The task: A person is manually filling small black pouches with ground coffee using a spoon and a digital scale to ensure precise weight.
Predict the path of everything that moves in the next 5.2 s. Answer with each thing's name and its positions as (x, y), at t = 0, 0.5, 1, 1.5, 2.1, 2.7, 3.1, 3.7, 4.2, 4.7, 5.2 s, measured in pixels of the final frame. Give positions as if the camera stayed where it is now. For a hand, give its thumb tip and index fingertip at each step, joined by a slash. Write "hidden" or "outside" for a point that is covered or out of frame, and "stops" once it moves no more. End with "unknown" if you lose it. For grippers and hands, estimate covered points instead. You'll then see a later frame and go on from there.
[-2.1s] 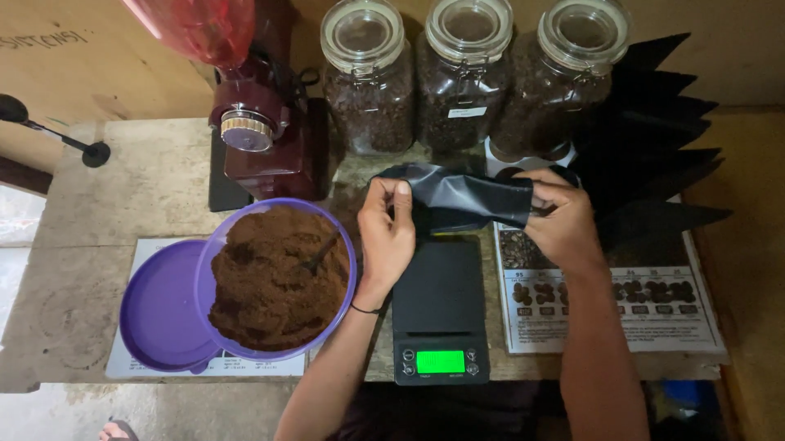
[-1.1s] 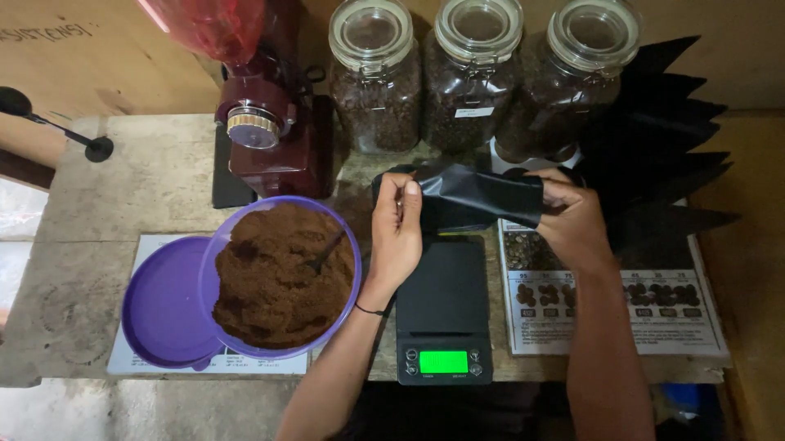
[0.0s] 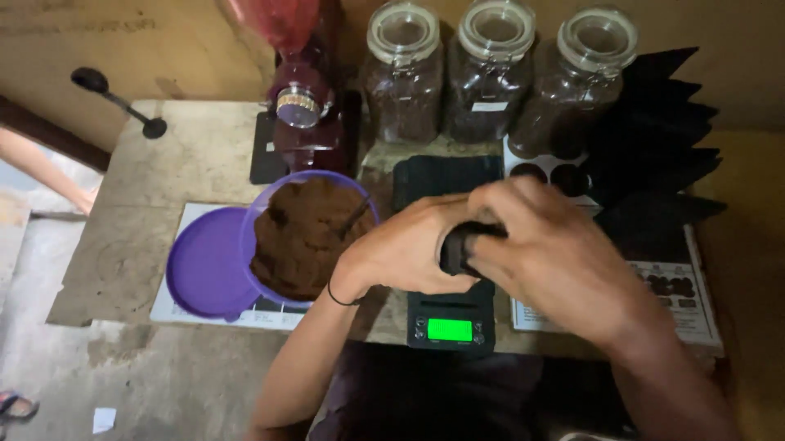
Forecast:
black foil-lined pouch: (461, 246) (394, 279) (308, 278) (267, 267) (255, 262) (302, 252) (299, 263) (293, 257) (274, 250) (293, 248) (274, 275)
black spoon: (353, 219) (353, 219) hidden hidden (329, 245) (326, 268) (328, 263) (331, 257) (381, 207) (368, 218) (370, 225)
left hand: (470, 273)/(501, 229) (417, 271)/(407, 244) (336, 264)/(326, 236) (301, 252)/(265, 233) (290, 243)/(261, 228) (323, 244)/(307, 221) (314, 277)/(324, 228) (328, 253)/(306, 222) (307, 249)/(281, 216) (328, 252)/(299, 213) (311, 290)/(272, 234)
right hand: (479, 252)/(489, 252) (417, 285)/(447, 260) (317, 279)/(339, 283) (375, 207)/(379, 194) (326, 238)/(311, 243) (315, 278)/(310, 268) (296, 272)/(293, 271) (328, 263)/(312, 255) (409, 192)/(404, 193) (361, 210)/(360, 217) (370, 210)/(361, 219)

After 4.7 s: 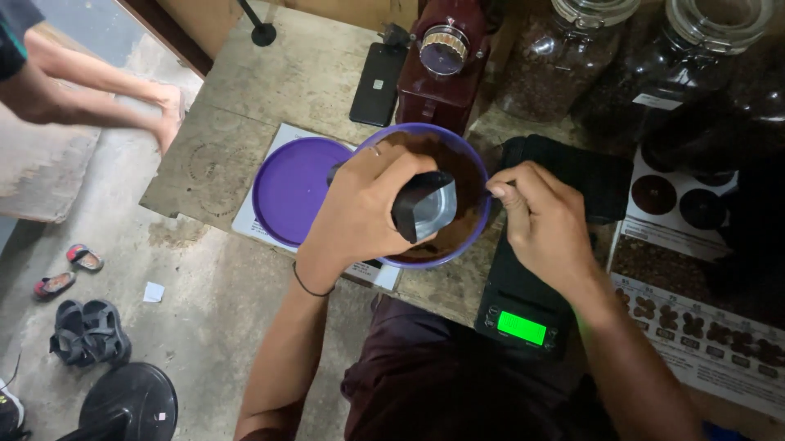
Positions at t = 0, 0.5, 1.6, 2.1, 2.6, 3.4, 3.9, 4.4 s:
black foil-lined pouch: (420, 206) (400, 231) (384, 207) (373, 214) (364, 216) (369, 218) (370, 210) (366, 210)
black spoon: (483, 190) (481, 197) (474, 183) (393, 229) (444, 167) (463, 181) (472, 169) (397, 223)
left hand: (453, 219)/(438, 170) (431, 256)/(410, 188) (401, 230)/(370, 201) (395, 248)/(370, 189) (387, 238)/(357, 189) (391, 225)/(366, 199) (394, 229)/(363, 180) (395, 232)/(359, 178)
right hand: (497, 183)/(490, 190) (502, 185)/(487, 192) (519, 164)/(497, 172) (408, 232)/(393, 244) (467, 162)/(454, 166) (502, 162)/(482, 171) (528, 141)/(498, 157) (419, 229)/(403, 234)

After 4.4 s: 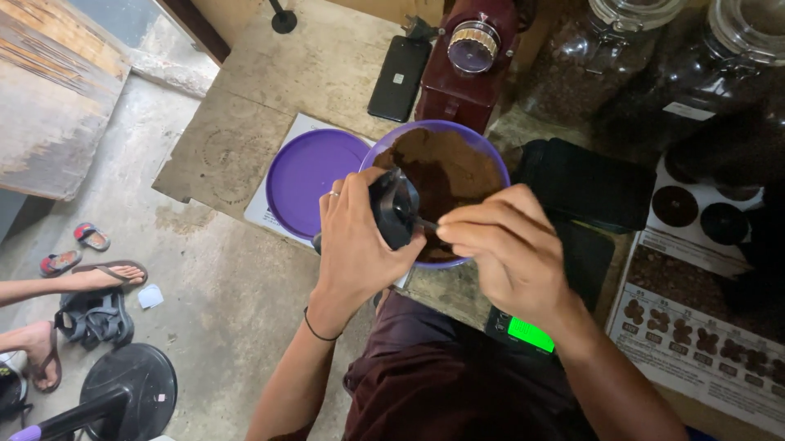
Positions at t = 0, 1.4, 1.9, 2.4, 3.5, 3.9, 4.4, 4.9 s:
black foil-lined pouch: (390, 208) (378, 221) (383, 211) (383, 212) (382, 215) (380, 215) (360, 220) (397, 236)
black spoon: (429, 225) (454, 204) (493, 172) (415, 226) (502, 178) (423, 218) (460, 194) (478, 189)
left hand: (417, 232)/(385, 176) (399, 244)/(373, 187) (405, 238)/(376, 181) (412, 227)/(376, 192) (401, 235)/(377, 187) (405, 235)/(379, 188) (384, 227)/(361, 188) (438, 254)/(424, 201)
right hand: (452, 233)/(435, 237) (461, 191)/(452, 199) (543, 150)/(518, 162) (431, 221)/(415, 225) (557, 157)/(526, 168) (442, 219)/(425, 220) (470, 187)/(465, 191) (519, 233)/(525, 170)

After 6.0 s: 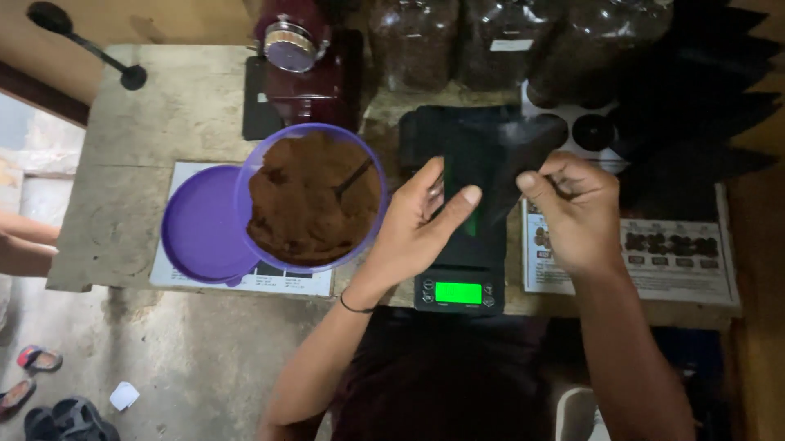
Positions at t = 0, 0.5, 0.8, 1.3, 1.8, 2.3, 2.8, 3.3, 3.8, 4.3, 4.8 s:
black foil-lined pouch: (497, 165) (490, 198) (490, 199) (484, 207) (485, 214) (484, 209) (480, 205) (476, 207) (470, 216) stops
left hand: (476, 191)/(475, 164) (450, 203)/(457, 212) (450, 208)/(443, 218) (442, 203)/(445, 208) (448, 207)/(459, 202) (446, 196)/(455, 205) (439, 189)/(451, 198) (437, 199)/(446, 200) (423, 225)/(419, 185) (412, 222)/(406, 184) (465, 235)/(426, 168)
right hand: (531, 173)/(529, 177) (521, 193)/(519, 199) (520, 196)/(522, 205) (512, 206)/(513, 208) (514, 209)/(518, 212) (513, 211)/(520, 218) (524, 197)/(533, 206) (511, 200)/(518, 202) (514, 208)/(515, 198) (547, 200)/(536, 216) (524, 214)/(527, 187)

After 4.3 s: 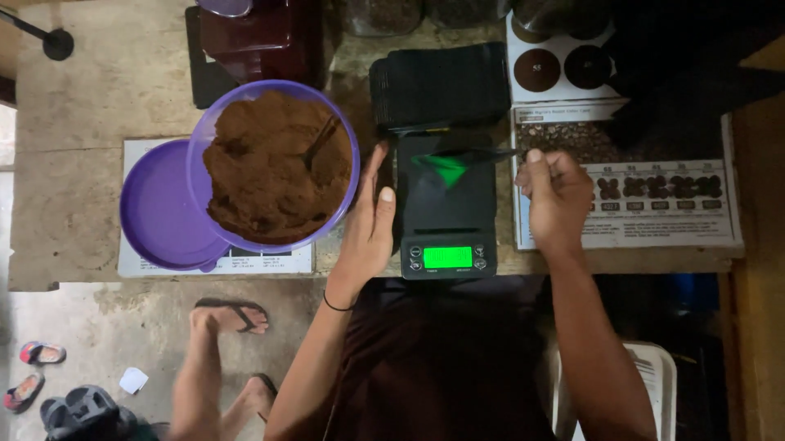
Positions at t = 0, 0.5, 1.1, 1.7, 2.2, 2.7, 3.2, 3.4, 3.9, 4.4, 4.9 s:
black foil-lined pouch: (456, 172) (455, 173) (384, 218) (308, 271) (206, 249) (210, 223) (209, 217) (201, 221) (170, 231) (156, 225) (406, 173)
black spoon: (320, 142) (320, 142) (320, 142) (320, 142) (319, 147) (317, 132) (285, 143) (220, 225) (302, 135) (316, 143) (316, 143)
left hand: (389, 188)/(380, 145) (447, 201)/(396, 124) (451, 232)/(384, 162) (357, 293)/(307, 255) (249, 271)/(192, 246) (247, 243)/(195, 212) (243, 241)/(193, 219) (248, 243)/(198, 222) (228, 241)/(181, 222) (242, 232)/(182, 171) (429, 197)/(377, 124)
right hand: (539, 151)/(528, 171) (513, 170)/(516, 138) (413, 236)/(431, 262) (343, 272)/(339, 290) (300, 139)/(301, 134) (308, 108)/(305, 118) (279, 105)/(279, 117) (198, 216)/(197, 224) (302, 113)/(299, 120) (327, 130)/(324, 133) (464, 181)/(472, 182)

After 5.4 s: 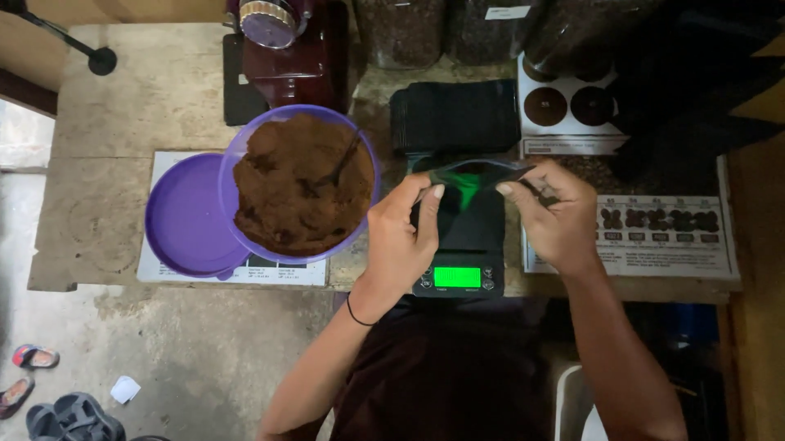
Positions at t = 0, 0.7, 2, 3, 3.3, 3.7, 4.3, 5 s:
black foil-lined pouch: (472, 190) (471, 170) (470, 177) (249, 274) (232, 240) (241, 224) (248, 212) (230, 218)
black spoon: (343, 160) (343, 160) (343, 160) (324, 169) (284, 187) (320, 156) (332, 135) (309, 146)
left hand: (435, 190)/(439, 196) (424, 202)/(424, 167) (495, 202)/(441, 131) (298, 289)/(245, 240) (275, 249)/(220, 220) (282, 240)/(223, 212) (283, 238)/(225, 205) (278, 235)/(215, 201)
right hand: (509, 183)/(512, 177) (521, 181)/(521, 176) (505, 177)/(506, 182) (328, 154)/(328, 151) (297, 186)/(290, 189) (326, 150)/(323, 156) (362, 102)/(361, 114) (368, 129)/(373, 130)

